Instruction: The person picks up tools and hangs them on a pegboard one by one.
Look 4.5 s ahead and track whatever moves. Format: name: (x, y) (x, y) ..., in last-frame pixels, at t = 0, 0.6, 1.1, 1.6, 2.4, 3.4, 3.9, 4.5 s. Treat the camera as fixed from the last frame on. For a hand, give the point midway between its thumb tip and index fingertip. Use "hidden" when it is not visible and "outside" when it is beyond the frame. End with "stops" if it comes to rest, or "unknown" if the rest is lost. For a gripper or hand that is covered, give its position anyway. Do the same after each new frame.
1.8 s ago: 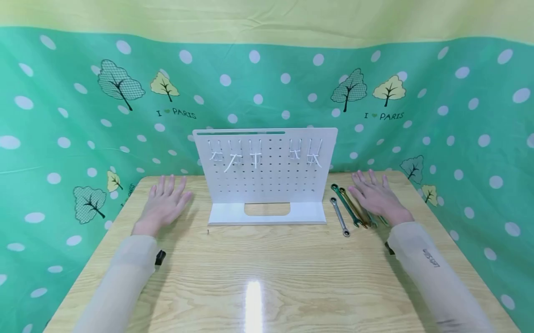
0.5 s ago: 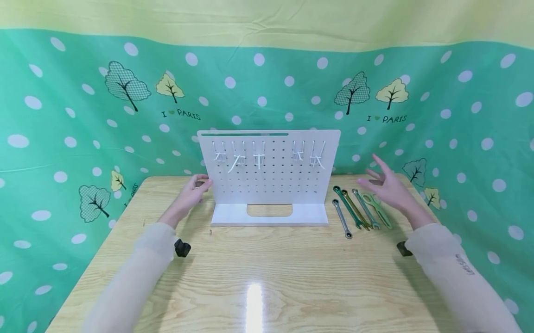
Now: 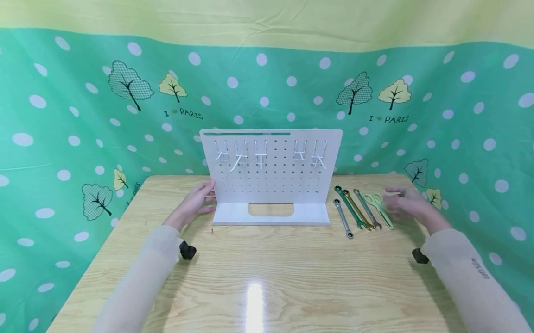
light green scissors: (379, 208) (379, 208) (379, 207) (379, 208) (382, 199) (347, 191) (337, 188) (324, 188)
left hand: (210, 184) (211, 187) (212, 188) (211, 189) (207, 188) (211, 195) stops
right hand: (384, 193) (381, 210) (382, 213) (379, 213) (382, 203) (348, 200) (339, 200) (326, 197)

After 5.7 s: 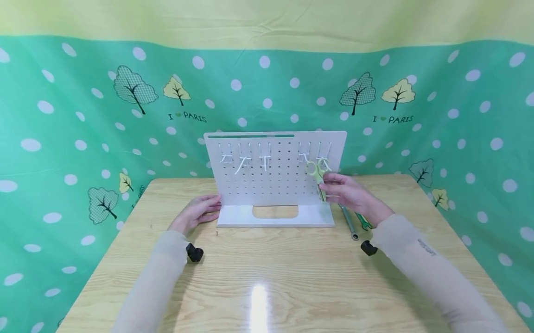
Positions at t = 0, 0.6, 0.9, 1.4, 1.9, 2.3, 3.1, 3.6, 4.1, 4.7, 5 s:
silver combination wrench: (374, 220) (374, 220) (374, 220) (374, 220) (374, 220) (374, 220) (374, 220) (372, 207) (371, 207) (365, 207) (366, 207)
right hand: (319, 183) (317, 183) (317, 185) (323, 190) (333, 190) (358, 191) (373, 201) (371, 207) stops

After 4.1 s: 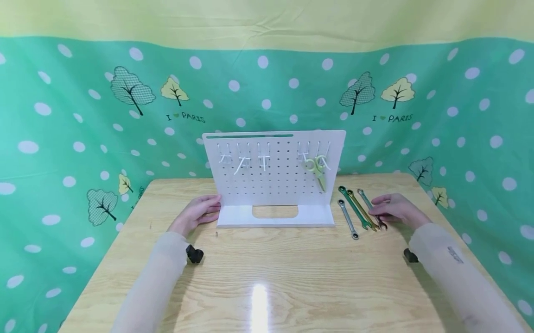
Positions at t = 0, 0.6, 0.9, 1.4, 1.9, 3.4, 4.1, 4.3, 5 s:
silver combination wrench: (371, 209) (370, 208) (370, 209) (373, 208) (369, 203) (318, 189) (308, 186) (304, 184) (300, 180)
right hand: (370, 207) (370, 207) (370, 208) (371, 210) (366, 201) (317, 193) (306, 187) (303, 186) (298, 180)

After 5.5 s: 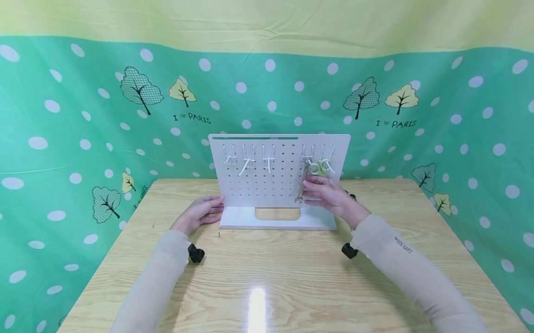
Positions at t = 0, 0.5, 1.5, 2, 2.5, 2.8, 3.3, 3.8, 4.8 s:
right hand: (301, 182) (301, 183) (318, 201) (355, 201) (364, 210) (363, 214) stops

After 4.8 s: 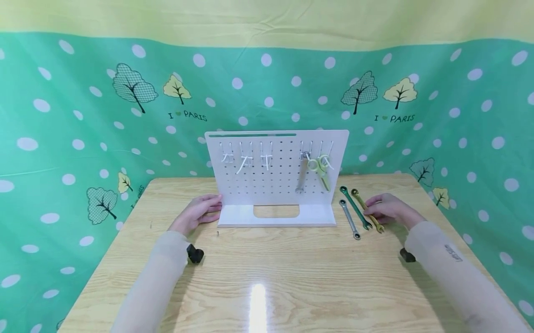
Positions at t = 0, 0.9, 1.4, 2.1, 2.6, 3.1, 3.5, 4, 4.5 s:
gold combination wrench: (367, 210) (349, 210) (328, 209) (289, 198) (284, 192) (277, 187) (272, 182) (270, 178) (270, 175)
right hand: (363, 212) (348, 213) (323, 211) (285, 202) (280, 195) (272, 189) (268, 183) (265, 186) (266, 195)

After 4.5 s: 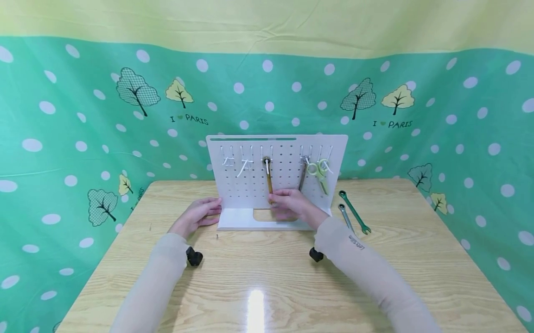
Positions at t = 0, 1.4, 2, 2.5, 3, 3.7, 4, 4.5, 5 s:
right hand: (266, 198) (319, 211) (355, 203) (352, 214) (352, 215) (353, 217) (353, 216) (355, 216) (345, 223)

